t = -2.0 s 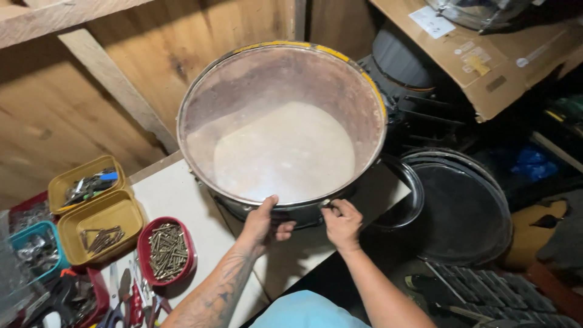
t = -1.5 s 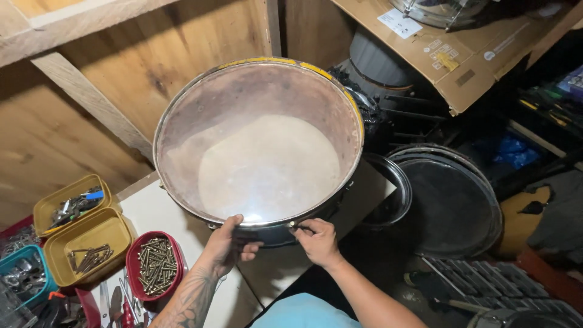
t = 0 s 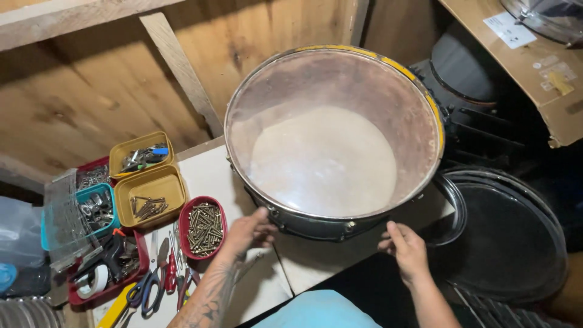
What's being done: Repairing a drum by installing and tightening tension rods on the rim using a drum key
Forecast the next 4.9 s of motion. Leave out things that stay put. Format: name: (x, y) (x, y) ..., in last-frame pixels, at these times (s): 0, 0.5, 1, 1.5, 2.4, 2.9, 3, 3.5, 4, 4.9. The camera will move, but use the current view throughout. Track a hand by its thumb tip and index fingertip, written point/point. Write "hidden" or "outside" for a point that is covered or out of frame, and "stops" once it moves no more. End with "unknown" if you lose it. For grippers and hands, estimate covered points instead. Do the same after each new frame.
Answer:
black drum with clear head: (333, 138) (334, 135) (344, 131) (346, 128) (344, 129) (343, 132) (345, 132) (346, 131) (349, 130) (342, 132)
metal tension rod: hidden hidden hidden hidden (206, 225) (290, 223) (311, 220) (326, 215) (327, 213) (296, 234)
left hand: (265, 210)/(273, 223) (270, 188)/(275, 205) (310, 192)/(309, 213) (293, 257)/(287, 258) (215, 232)/(213, 231) (288, 228)/(290, 218) (310, 224)/(312, 214) (326, 219)/(327, 216) (323, 218)/(327, 214) (292, 228)/(296, 228)
right hand: (391, 224)/(386, 232) (381, 204)/(391, 224) (404, 212)/(401, 225) (358, 196)/(355, 218) (350, 195)/(344, 219) stops

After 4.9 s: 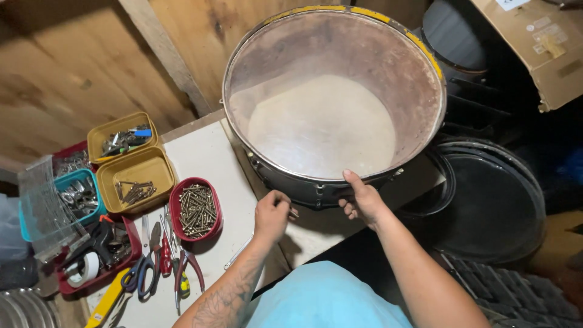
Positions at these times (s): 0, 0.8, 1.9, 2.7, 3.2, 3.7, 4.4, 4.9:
metal tension rod: (291, 210) hidden (316, 183) (330, 186) (330, 186) (324, 188) (319, 187) (318, 186)
left hand: (286, 204)/(291, 204) (311, 174)/(308, 188) (317, 185)/(316, 179) (334, 184)/(331, 190) (333, 187)/(329, 190) (313, 193)/(314, 187) (327, 193)/(318, 190) (323, 193)/(317, 191)

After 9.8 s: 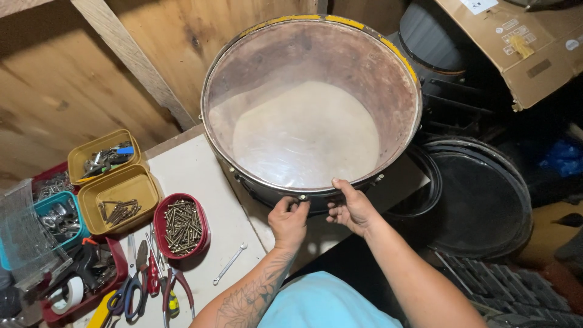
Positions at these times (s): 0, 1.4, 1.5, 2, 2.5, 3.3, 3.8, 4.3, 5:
metal tension rod: (302, 198) (304, 200) (303, 199) (303, 199) (302, 198) (303, 198) (302, 199) (377, 198) (377, 198)
left hand: (307, 203)/(301, 202) (288, 184)/(287, 195) (287, 184)/(286, 196) (285, 183)/(285, 197) (285, 182)/(284, 197) (285, 181)/(287, 198) (285, 181)/(287, 198) (279, 215)/(275, 220) (273, 223)/(266, 198)
right hand: (329, 180)/(329, 197) (304, 209)/(311, 203) (303, 206)/(309, 201) (302, 200)/(306, 199) (300, 198)/(306, 199) (298, 199)/(306, 199) (297, 201)/(308, 201) (332, 235)/(334, 230) (373, 198)/(382, 204)

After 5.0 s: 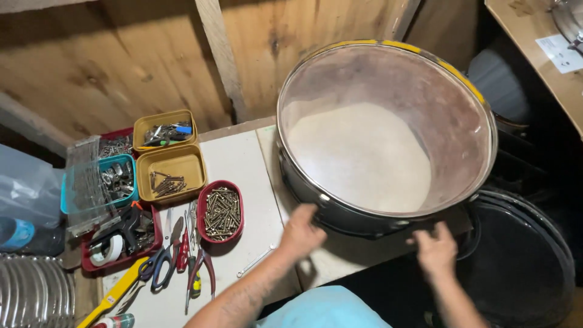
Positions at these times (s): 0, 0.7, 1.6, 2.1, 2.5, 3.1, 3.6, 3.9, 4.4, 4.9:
metal tension rod: hidden hidden (216, 207) (304, 223) (355, 222) (358, 224) (352, 225) (353, 225) (350, 221) (350, 222)
left hand: (320, 231)/(315, 205) (276, 243)/(280, 233) (221, 208)/(220, 205) (302, 219)/(304, 215) (354, 220)/(357, 216) (357, 221)/(357, 219) (357, 224)/(356, 221) (357, 223)/(355, 221) (349, 224)/(353, 218) (348, 202)/(332, 223)
right hand: (420, 232)/(429, 240) (430, 279)/(432, 283) (403, 321)/(406, 322) (377, 269)/(375, 277) (352, 248)/(356, 237) (353, 237)/(357, 231) (350, 233)/(350, 234) (351, 231)/(351, 237) (346, 234)/(351, 234) (381, 215)/(374, 232)

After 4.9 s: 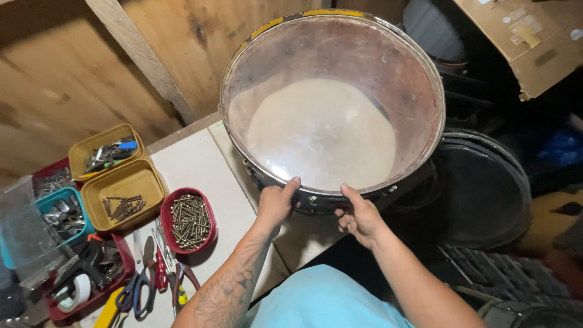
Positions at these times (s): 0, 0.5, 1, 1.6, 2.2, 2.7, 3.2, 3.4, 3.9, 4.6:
left hand: (306, 181)/(298, 204) (300, 185)/(302, 201) (304, 207)/(298, 202) (310, 203)/(309, 202) (311, 202)/(309, 202) (314, 196)/(314, 189) (317, 198)/(309, 195) (319, 197)/(310, 195) (315, 195)/(312, 194) (312, 199)/(310, 197)
right hand: (341, 184)/(339, 203) (339, 187)/(341, 197) (341, 188)/(341, 198) (340, 188)/(342, 199) (341, 187)/(342, 199) (340, 187)/(341, 201) (339, 188)/(341, 200) (340, 188)/(343, 199) (342, 187)/(344, 198) (319, 210)/(323, 206)

